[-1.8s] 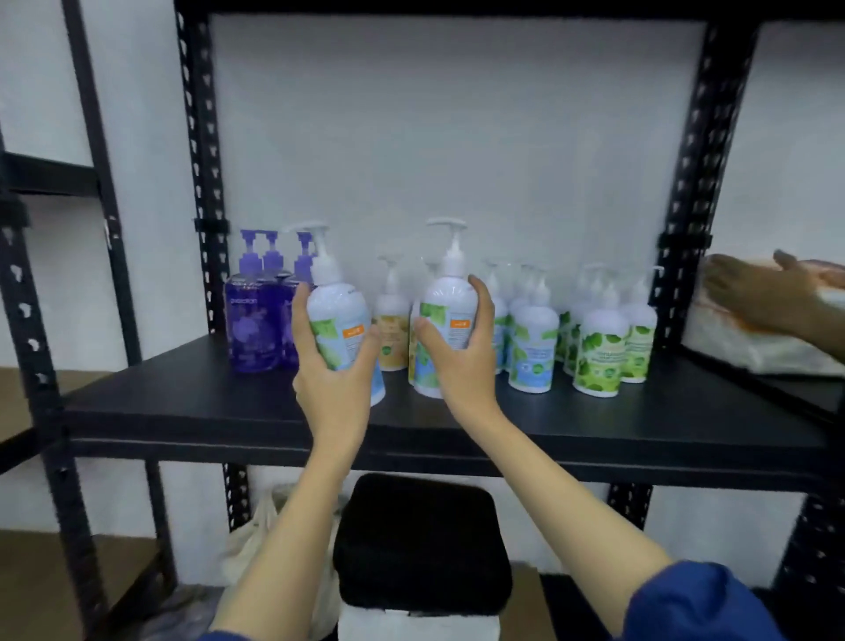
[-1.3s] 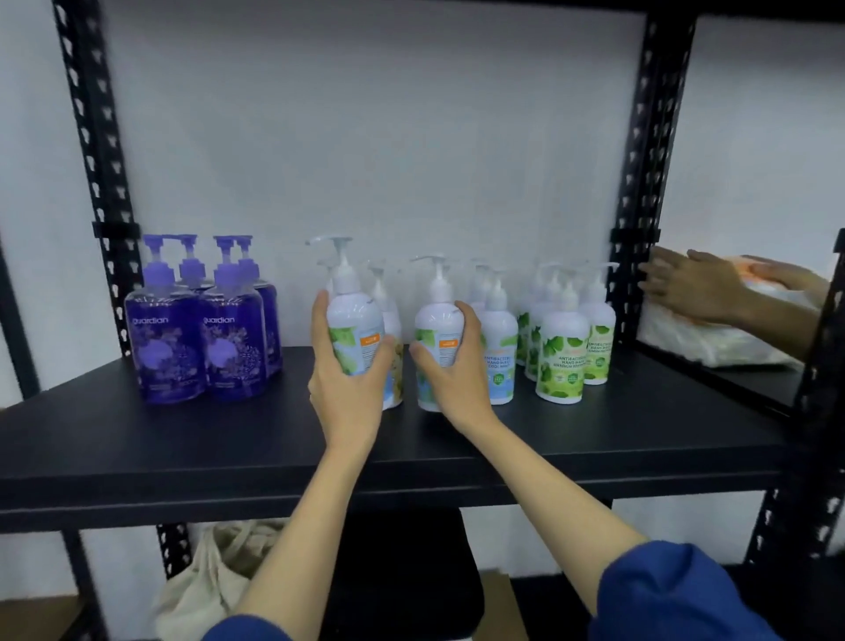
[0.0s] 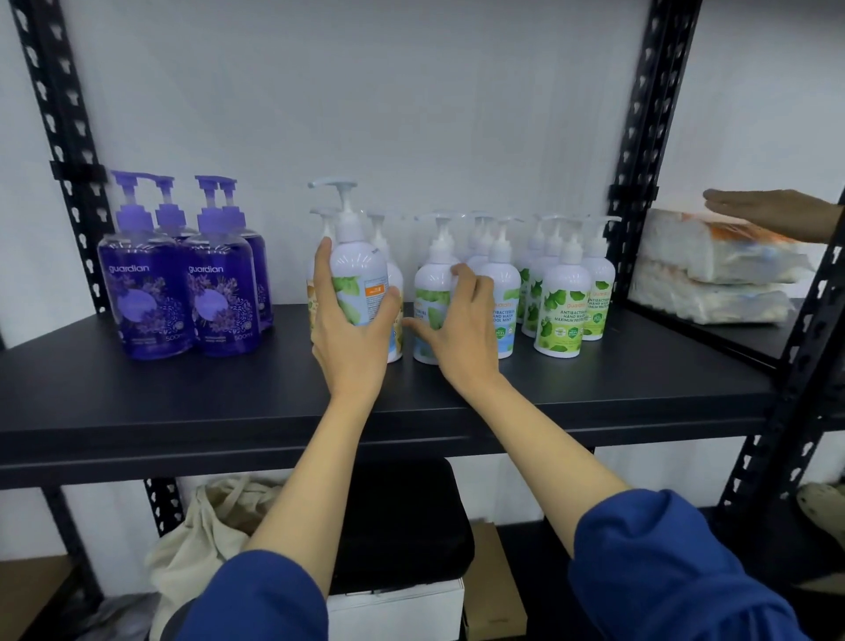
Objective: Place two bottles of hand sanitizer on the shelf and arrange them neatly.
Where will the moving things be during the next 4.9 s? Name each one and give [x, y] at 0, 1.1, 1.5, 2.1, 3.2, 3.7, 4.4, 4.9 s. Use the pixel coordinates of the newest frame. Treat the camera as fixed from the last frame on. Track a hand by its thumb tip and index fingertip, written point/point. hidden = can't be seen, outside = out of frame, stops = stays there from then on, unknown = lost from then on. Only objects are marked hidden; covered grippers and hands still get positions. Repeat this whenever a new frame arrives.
white pump bottle with blue label: [358, 280] [360, 280] [361, 280] [362, 280] [452, 308] stops
white pump bottle with blue label: [436, 299] [438, 299] [440, 298] [440, 297] hidden [467, 296] stops
left hand: [393, 289]/[327, 237] [394, 290]/[328, 237] [397, 289]/[330, 235] [398, 291]/[332, 237] [481, 317]/[432, 260] [476, 329]/[433, 272] [481, 350]/[436, 272] [473, 357]/[424, 283]
right hand: [408, 315]/[454, 265] [434, 321]/[460, 270] [422, 323]/[464, 272] [427, 319]/[464, 277] [525, 368]/[518, 378] [534, 369]/[517, 363] stops

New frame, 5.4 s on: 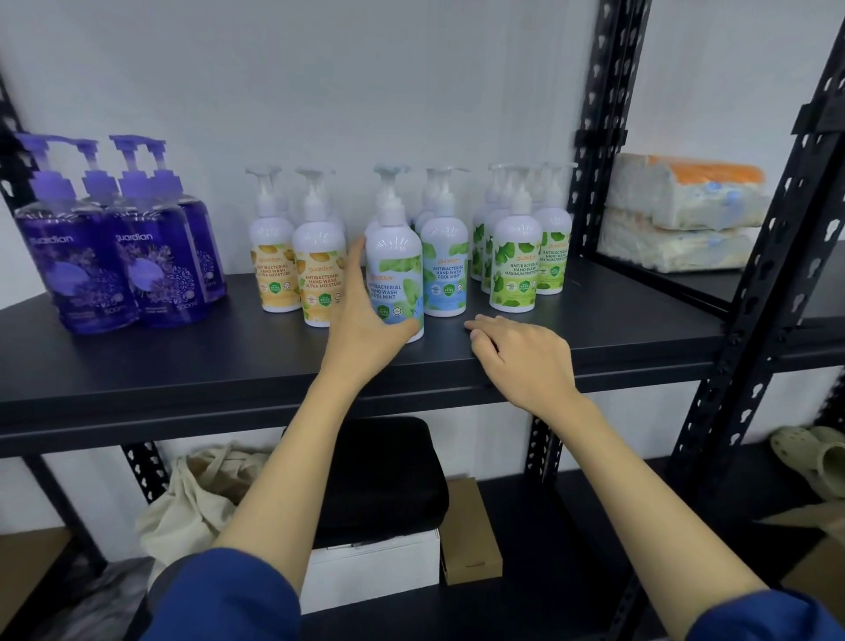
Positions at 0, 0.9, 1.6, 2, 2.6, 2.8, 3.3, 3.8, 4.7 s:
left hand: [418, 322]/[373, 238] [421, 328]/[375, 234] [358, 322]/[339, 282] [38, 489]/[24, 457] unknown
right hand: [480, 327]/[466, 320] [482, 326]/[466, 318] [478, 330]/[472, 332] [253, 432]/[254, 407] outside outside outside outside outside

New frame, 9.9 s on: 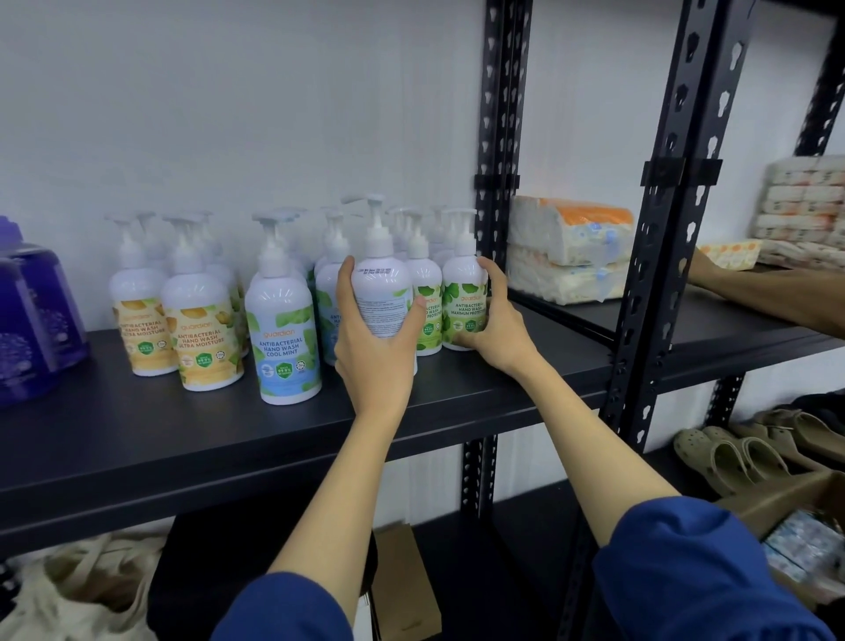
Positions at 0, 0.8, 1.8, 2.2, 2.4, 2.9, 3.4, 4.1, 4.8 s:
white pump bottle with blue label: [382, 293] [375, 300] [373, 306] [375, 308] [377, 308] [372, 307] [363, 308] [357, 308] [348, 309]
left hand: [419, 297]/[351, 256] [411, 307]/[348, 266] [425, 336]/[335, 291] [416, 344]/[338, 277] [413, 349]/[342, 287] [415, 349]/[339, 287] [396, 354]/[346, 289] [378, 355]/[332, 290] [370, 355]/[321, 293]
right hand: [452, 337]/[478, 259] [468, 349]/[486, 351] [460, 358]/[475, 354] [459, 359]/[475, 357] [459, 357]/[476, 356] stops

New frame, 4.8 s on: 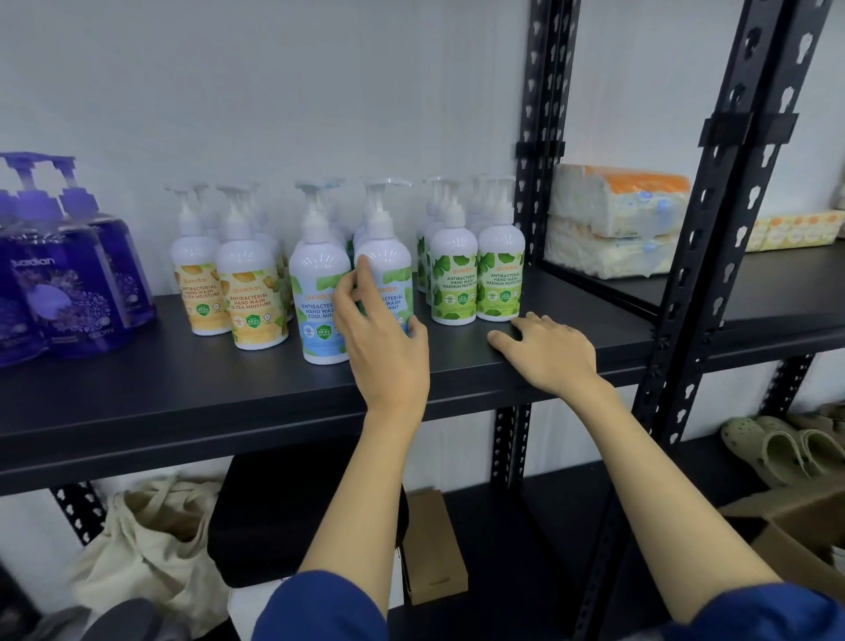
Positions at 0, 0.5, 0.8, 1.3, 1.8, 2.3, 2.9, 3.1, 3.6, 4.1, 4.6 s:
white pump bottle with blue label: [384, 274] [381, 274] [381, 274] [380, 278] [372, 290] stops
left hand: [405, 321]/[359, 259] [405, 318]/[356, 261] [405, 318]/[356, 261] [402, 331]/[353, 269] [151, 443]/[149, 422] outside unknown
right hand: [493, 327]/[510, 321] [493, 325]/[510, 322] [494, 326]/[510, 320] [495, 329]/[512, 334] [262, 426]/[265, 420] outside outside outside outside outside outside

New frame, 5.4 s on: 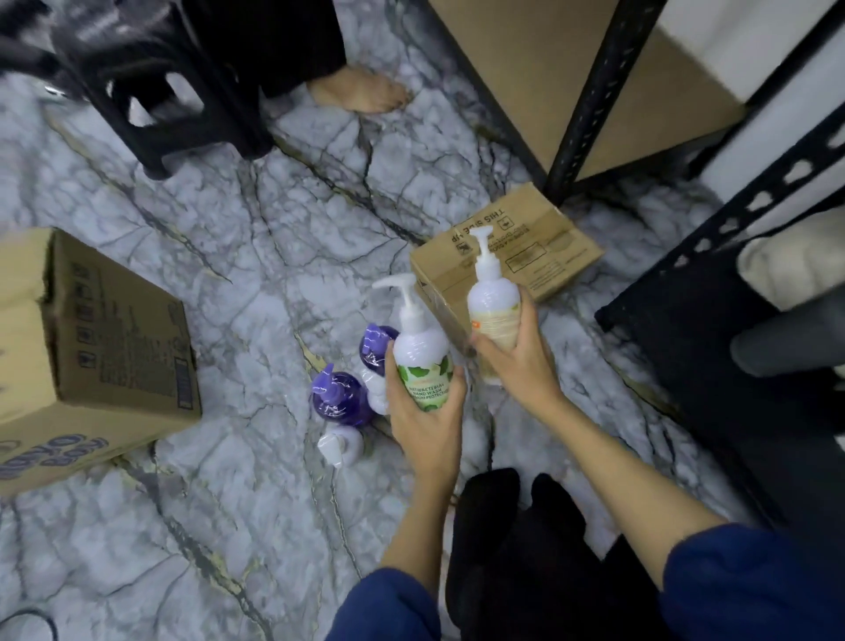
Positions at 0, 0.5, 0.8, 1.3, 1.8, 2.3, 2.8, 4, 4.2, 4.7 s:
white pump bottle with green label: [422, 363] [690, 13] hidden hidden hidden hidden hidden hidden hidden hidden
white pump bottle with yellow label: [494, 315] outside hidden hidden hidden hidden hidden hidden hidden hidden
left hand: [464, 366]/[400, 338] [785, 80]/outside unknown
right hand: [467, 334]/[509, 285] outside unknown

